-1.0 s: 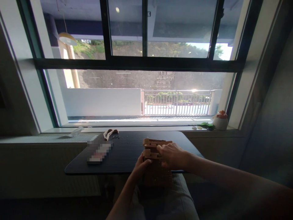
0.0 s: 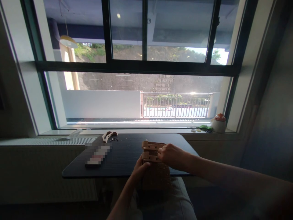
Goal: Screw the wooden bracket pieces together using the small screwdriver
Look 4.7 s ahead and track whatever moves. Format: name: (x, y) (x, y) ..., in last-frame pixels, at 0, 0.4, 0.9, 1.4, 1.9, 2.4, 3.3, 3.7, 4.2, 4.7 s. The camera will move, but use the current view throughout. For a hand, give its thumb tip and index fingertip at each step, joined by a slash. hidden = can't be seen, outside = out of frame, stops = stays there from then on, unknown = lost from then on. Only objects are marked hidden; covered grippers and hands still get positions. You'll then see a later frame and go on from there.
right hand: (162, 157)/(163, 160) (161, 158)/(162, 157) (162, 158)/(161, 158) (164, 156)/(163, 155) (163, 159)/(163, 161) (163, 156)/(163, 154) (163, 157)/(161, 150) (164, 157)/(164, 159) (163, 156)/(161, 152) (164, 153)/(167, 154)

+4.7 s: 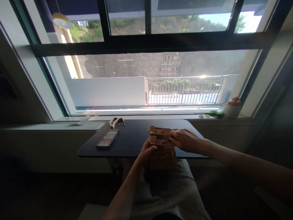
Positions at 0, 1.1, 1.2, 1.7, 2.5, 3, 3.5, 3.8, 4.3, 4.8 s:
small black-handled screwdriver: (169, 139) (169, 140) (170, 140) (171, 140) (167, 138) (187, 139) (181, 145) (182, 145) (181, 146) (180, 155)
right hand: (171, 138)/(173, 139) (172, 140)/(169, 136) (171, 139)/(168, 140) (171, 140)/(173, 140) (168, 139)/(170, 139) (185, 142)/(184, 141) (179, 147)/(178, 144) (179, 147)/(178, 144) (180, 148)/(179, 144) (181, 157)/(176, 150)

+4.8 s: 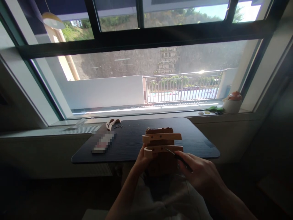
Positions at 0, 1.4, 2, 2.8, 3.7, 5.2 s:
small black-handled screwdriver: (179, 159) (148, 123) (147, 122) (150, 122) (150, 124) (148, 123)
curved wooden bracket piece: (162, 149) (147, 128) (151, 127) (152, 128) (146, 128) (146, 129)
curved wooden bracket piece: (162, 137) (148, 126) stops
brown corrugated cardboard block: (160, 158) (154, 140) stops
left hand: (157, 155)/(153, 142) (142, 124)/(141, 123) (150, 128)/(150, 128) (151, 127)/(151, 129) (132, 131)/(134, 128) (141, 135)/(140, 129)
right hand: (181, 162)/(175, 153) (149, 123)/(153, 124) (149, 121)/(148, 122) (151, 120)/(152, 124) (152, 121)/(154, 124) (151, 121)/(150, 122)

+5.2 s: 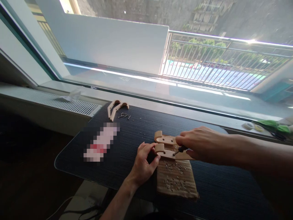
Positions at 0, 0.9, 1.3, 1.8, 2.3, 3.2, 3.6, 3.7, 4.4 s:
small black-handled screwdriver: (180, 150) (181, 151) (180, 153) (181, 152) (181, 152) (180, 151) (197, 148) (204, 151) (199, 152)
right hand: (187, 150)/(183, 149) (187, 151)/(188, 155) (188, 152)/(184, 156) (191, 151)/(184, 151) (187, 151)/(182, 149) (185, 149)/(187, 154) (201, 151)/(201, 154) (202, 157)/(202, 152) (195, 156)/(191, 151)

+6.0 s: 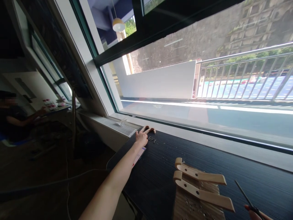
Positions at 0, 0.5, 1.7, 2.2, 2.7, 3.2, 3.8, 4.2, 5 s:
small black-handled screwdriver: hidden (249, 207) (252, 209) (251, 209) (251, 209) (231, 216) (205, 195) (202, 193) (199, 191)
curved wooden bracket piece: (201, 194) (201, 194) (201, 193) (199, 192) (199, 192) (200, 192) (194, 191) stops
left hand: (147, 139)/(148, 140) (151, 142)/(151, 143) (191, 183)/(194, 189) (190, 186)/(192, 191) (189, 185)/(193, 189) (187, 183)/(200, 174) (185, 183)/(196, 171) (184, 183)/(195, 171) (184, 187)/(180, 174)

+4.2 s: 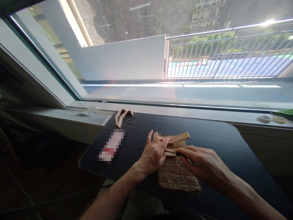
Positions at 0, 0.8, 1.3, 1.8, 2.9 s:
small black-handled screwdriver: (179, 153) (176, 153) (177, 152) (175, 152) (170, 151)
left hand: (164, 151)/(173, 138) (164, 154)/(161, 145) (164, 153)/(162, 147) (163, 154)/(163, 142) (166, 155)/(171, 146)
right hand: (183, 157)/(178, 154) (181, 155)/(176, 155) (181, 154)/(182, 158) (180, 155)/(180, 158) (178, 150)/(175, 157)

